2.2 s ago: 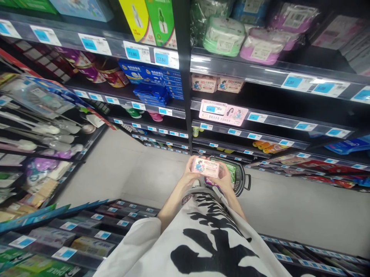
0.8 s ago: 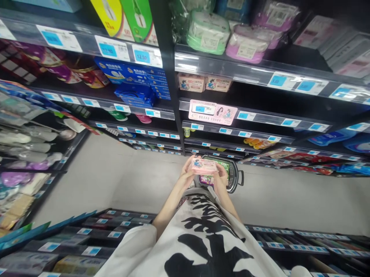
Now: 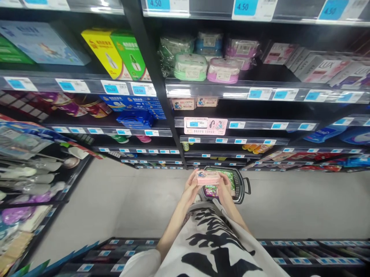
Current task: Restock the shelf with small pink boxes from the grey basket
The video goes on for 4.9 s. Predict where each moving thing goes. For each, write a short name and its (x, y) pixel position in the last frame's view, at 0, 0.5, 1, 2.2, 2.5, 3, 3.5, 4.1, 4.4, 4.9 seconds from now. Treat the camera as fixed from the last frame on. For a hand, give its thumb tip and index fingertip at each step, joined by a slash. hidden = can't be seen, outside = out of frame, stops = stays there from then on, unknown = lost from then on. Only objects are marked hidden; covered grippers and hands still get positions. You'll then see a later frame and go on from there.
small pink box: (208, 178) (206, 179) (206, 181) (208, 184) (208, 184) (214, 185) (220, 191) (221, 160) (222, 113) (210, 103)
left hand: (198, 179)/(198, 169) (196, 181)/(196, 174) (202, 183)/(198, 175) (205, 183)/(206, 182) (207, 185)/(206, 181) (207, 191)/(213, 187) (220, 205)/(218, 182) (223, 168)/(219, 161) (215, 117)/(225, 110) (214, 109)/(220, 103)
right hand: (219, 178)/(218, 174) (217, 178)/(217, 175) (218, 177)/(218, 177) (215, 179)/(213, 180) (216, 179)/(214, 179) (223, 174)/(218, 173) (227, 178)/(226, 181) (230, 179)/(227, 179) (221, 186)/(218, 187) (224, 187)/(220, 188)

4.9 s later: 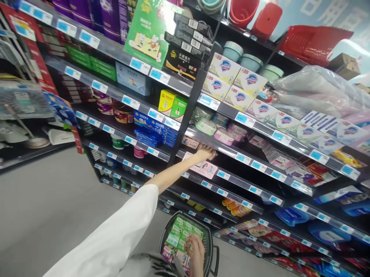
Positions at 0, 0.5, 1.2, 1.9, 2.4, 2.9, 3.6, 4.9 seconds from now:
left hand: (210, 156)/(215, 153) (212, 154)/(216, 153) (207, 156)/(217, 152) outside (138, 272)/(136, 272) outside outside outside
right hand: (194, 234)/(189, 236) (189, 233)/(185, 235) (188, 235)/(184, 237) (172, 237)/(173, 236) (179, 246)/(178, 246) (180, 255)/(186, 254) (177, 252)/(186, 262) unknown

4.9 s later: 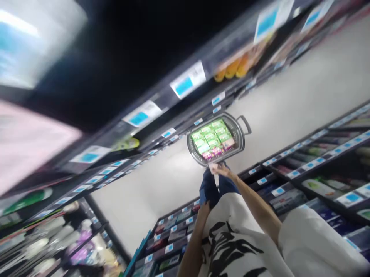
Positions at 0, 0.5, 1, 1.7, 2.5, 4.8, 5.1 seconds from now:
small pink box: hidden hidden (190, 210) (159, 222) (148, 244) (153, 240) (163, 244)
left hand: (214, 210)/(211, 200) (196, 200)/(195, 207) (174, 215)/(190, 205) unknown

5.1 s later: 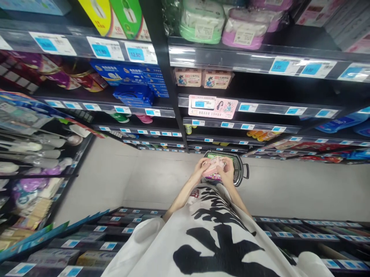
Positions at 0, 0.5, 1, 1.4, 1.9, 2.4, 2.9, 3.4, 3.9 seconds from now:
small pink box: (213, 166) (216, 172) (203, 166) (200, 165) (199, 166) (200, 165) (200, 165) (206, 167) (219, 168)
left hand: (210, 164)/(209, 161) (221, 177)/(218, 168) (207, 168)/(205, 159) (186, 165)/(197, 155) (177, 160)/(194, 155) (179, 160)/(195, 154) (176, 158)/(193, 156) (200, 159)/(209, 159) (213, 180)/(211, 160)

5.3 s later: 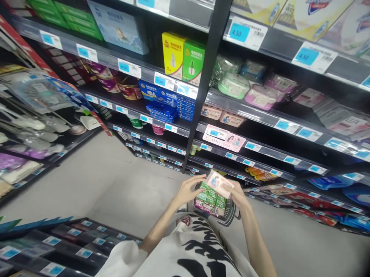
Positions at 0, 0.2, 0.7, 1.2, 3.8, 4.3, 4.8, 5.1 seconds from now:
small pink box: (228, 162) (229, 158) (213, 118) (210, 115) stops
left hand: (204, 189)/(207, 181) (200, 185)/(202, 182) (192, 195)/(197, 194) (190, 194)/(196, 193) (194, 215)/(193, 217) (183, 234)/(181, 229) (180, 241)/(182, 227) (182, 237)/(184, 221)

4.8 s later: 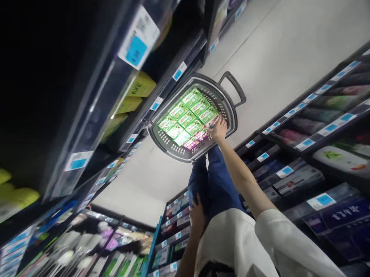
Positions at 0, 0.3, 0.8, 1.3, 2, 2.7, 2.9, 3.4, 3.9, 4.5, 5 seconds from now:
small pink box: (213, 125) (212, 125) (214, 146) (221, 240) hidden hidden hidden hidden hidden hidden hidden
left hand: (206, 209)/(197, 194) (204, 205)/(193, 189) (204, 205)/(198, 192) (245, 262)/(218, 210) unknown

